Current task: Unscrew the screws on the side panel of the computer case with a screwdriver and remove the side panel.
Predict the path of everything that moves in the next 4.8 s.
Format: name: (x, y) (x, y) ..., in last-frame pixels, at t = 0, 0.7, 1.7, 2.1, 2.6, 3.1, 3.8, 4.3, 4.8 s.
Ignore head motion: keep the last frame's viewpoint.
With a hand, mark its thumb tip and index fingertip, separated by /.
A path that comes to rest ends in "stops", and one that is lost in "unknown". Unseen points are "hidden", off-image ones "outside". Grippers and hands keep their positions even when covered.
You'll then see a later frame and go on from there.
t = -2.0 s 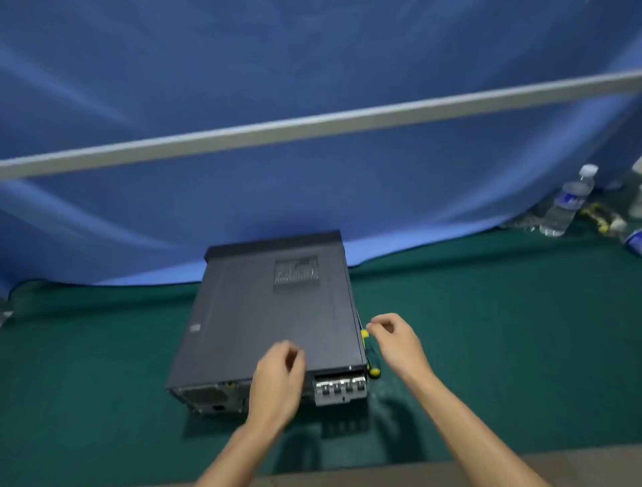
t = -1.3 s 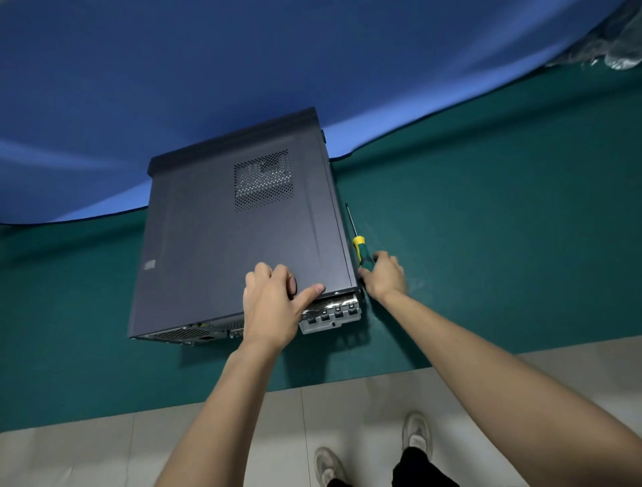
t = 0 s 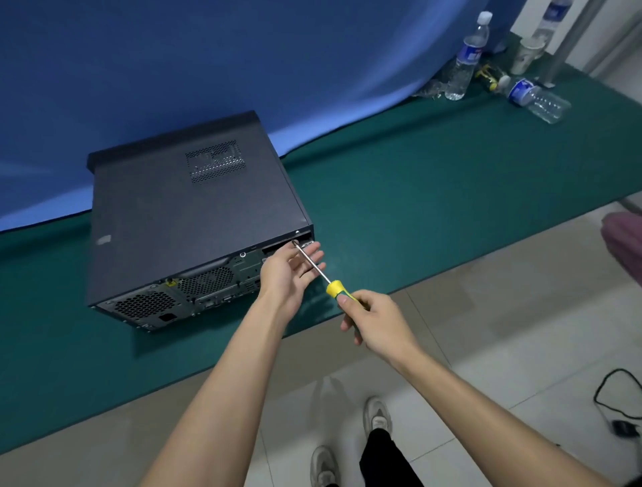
green and yellow screwdriver: (335, 289) (332, 282) (332, 285) (329, 287) (328, 282) (323, 289) (317, 285) (317, 282) (308, 288)
left hand: (299, 251)/(303, 242) (306, 242)/(309, 238) (307, 242)/(310, 238) (305, 243)/(307, 239) (307, 240)/(309, 238) (312, 253)/(320, 259) (316, 251)/(315, 259) (313, 249)/(314, 255) (307, 257)/(312, 259)
right hand: (339, 293)/(340, 313) (337, 285)/(335, 308) (336, 290)/(328, 309) (335, 289)/(327, 311) (331, 288)/(325, 305) (321, 287)/(320, 304) (301, 294)/(323, 309) (305, 286)/(320, 305) (299, 286)/(294, 308)

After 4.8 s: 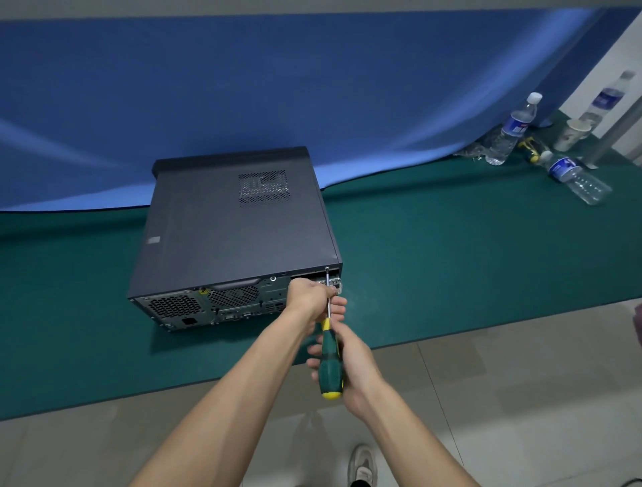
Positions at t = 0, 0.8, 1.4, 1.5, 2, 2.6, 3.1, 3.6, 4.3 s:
green and yellow screwdriver: (328, 324) (330, 325) (336, 325) (340, 324) (351, 325) (371, 256) (376, 197) (350, 216) (337, 218)
small metal screw: (327, 269) (328, 268) (329, 269) (329, 269) (330, 271) (342, 234) (353, 201) (339, 221) (323, 225)
left hand: (332, 293)/(337, 296) (331, 284)/(338, 295) (331, 270)/(334, 278) (331, 269)/(333, 276) (332, 271)/(336, 276) (332, 250)/(333, 257) (351, 203)/(351, 197) (302, 195)/(300, 204) (301, 206)/(301, 208)
right hand: (320, 321)/(312, 340) (321, 319)/(310, 339) (322, 329)/(334, 340) (323, 330)/(343, 336) (347, 333)/(362, 333) (348, 258)/(352, 262) (357, 200)/(358, 206) (339, 219)/(342, 225) (328, 221)/(331, 225)

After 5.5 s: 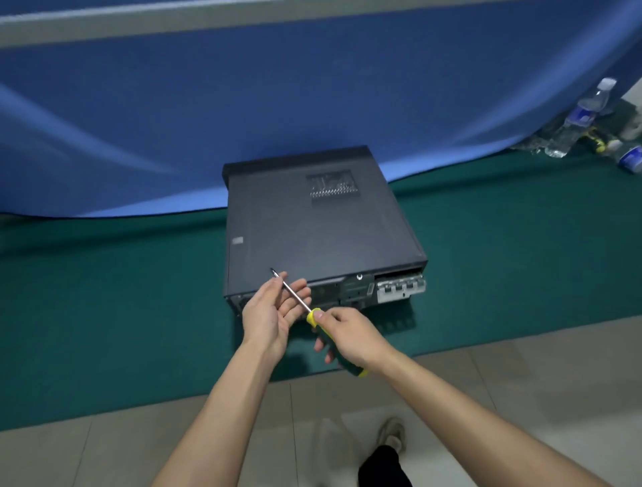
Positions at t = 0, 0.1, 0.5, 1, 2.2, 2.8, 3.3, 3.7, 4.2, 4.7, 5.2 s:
green and yellow screwdriver: (315, 317) (313, 331) (325, 346) (318, 345) (310, 349) (297, 352) (294, 344) (293, 351) (288, 351) (285, 353) (291, 354)
left hand: (283, 278)/(290, 277) (284, 291)/(291, 290) (304, 301)/(297, 291) (295, 300)/(294, 293) (291, 298)/(289, 294) (288, 296)/(290, 295) (290, 292)/(295, 298) (291, 296)/(299, 307) (295, 300)/(294, 309) (291, 299)/(293, 314) (290, 301)/(298, 310)
right hand: (312, 308)/(314, 332) (314, 321)/(313, 345) (328, 337)/(322, 362) (323, 335)/(316, 359) (315, 341)/(302, 365) (302, 344)/(288, 368) (299, 336)/(283, 357) (281, 339)/(285, 366) (266, 350)/(279, 365) (263, 353)/(274, 369) (279, 344)/(275, 366)

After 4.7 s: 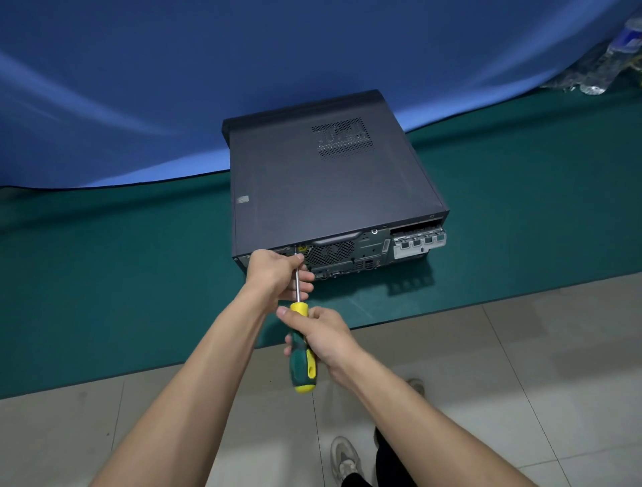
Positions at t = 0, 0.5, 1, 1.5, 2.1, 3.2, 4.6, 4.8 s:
green and yellow screwdriver: (299, 308) (306, 309) (306, 310) (308, 307) (312, 308) (316, 310) (489, 135) (495, 135)
small metal screw: (296, 247) (296, 249) (297, 249) (298, 249) (297, 250) (299, 251) (437, 154) (451, 152)
left hand: (303, 255)/(306, 269) (302, 256)/(311, 265) (299, 251)/(312, 265) (306, 252)/(315, 265) (301, 254)/(307, 265) (302, 245)/(305, 253) (449, 136)/(436, 142) (450, 141)/(446, 135)
right hand: (277, 308)/(289, 324) (293, 299)/(290, 321) (298, 303)/(291, 325) (293, 304)/(296, 322) (290, 305)/(289, 324) (295, 312)/(314, 318) (450, 139)/(454, 143) (462, 139)/(467, 142)

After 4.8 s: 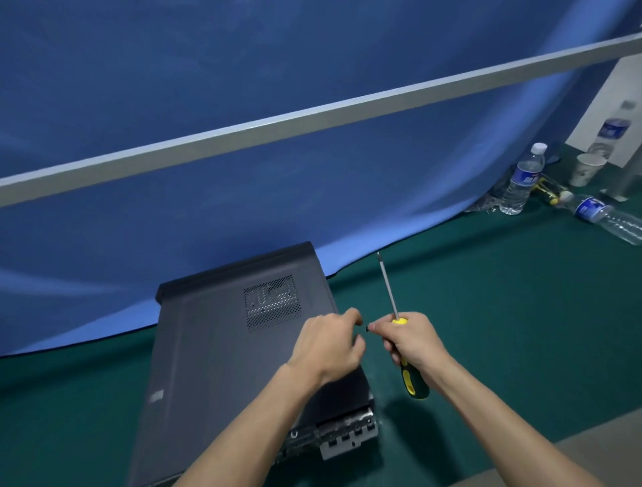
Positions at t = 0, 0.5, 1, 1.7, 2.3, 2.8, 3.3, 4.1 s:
green and yellow screwdriver: (399, 321) (390, 317) (357, 318) (396, 377) (373, 426) stops
left hand: (358, 329)/(357, 316) (318, 305)/(315, 310) (319, 307)/(314, 314) (323, 326)/(320, 334) (295, 390)/(299, 412) (215, 429)/(242, 461) (223, 423)/(249, 465) (218, 428)/(252, 448)
right hand: (370, 325)/(373, 333) (371, 319)/(374, 322) (345, 319)/(349, 323) (385, 380)/(389, 383) (384, 397)/(376, 405) (250, 459)/(248, 475) (239, 425)/(240, 449) (236, 437)/(247, 446)

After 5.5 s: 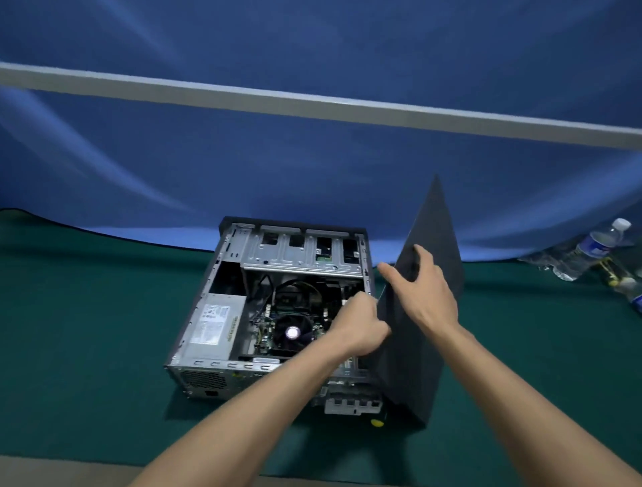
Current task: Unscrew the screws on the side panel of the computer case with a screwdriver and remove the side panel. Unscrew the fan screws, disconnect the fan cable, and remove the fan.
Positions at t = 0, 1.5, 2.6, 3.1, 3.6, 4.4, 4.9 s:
green and yellow screwdriver: (377, 420) (377, 420) (364, 392) (378, 355) (355, 294) (345, 295) (346, 302)
dark gray vented side panel: (421, 306) (467, 345) (455, 361) stops
left hand: (382, 327)/(377, 331) (380, 309)/(382, 314) (380, 308)/(380, 314) (382, 300)/(383, 313) (345, 253)/(359, 266) (297, 292)/(298, 303) (311, 313)/(305, 314)
right hand: (382, 260)/(414, 245) (406, 351)/(403, 322) (387, 364)/(381, 360) (396, 333)/(394, 339) (363, 273)/(368, 292) (345, 265)/(350, 269) (344, 273)/(348, 277)

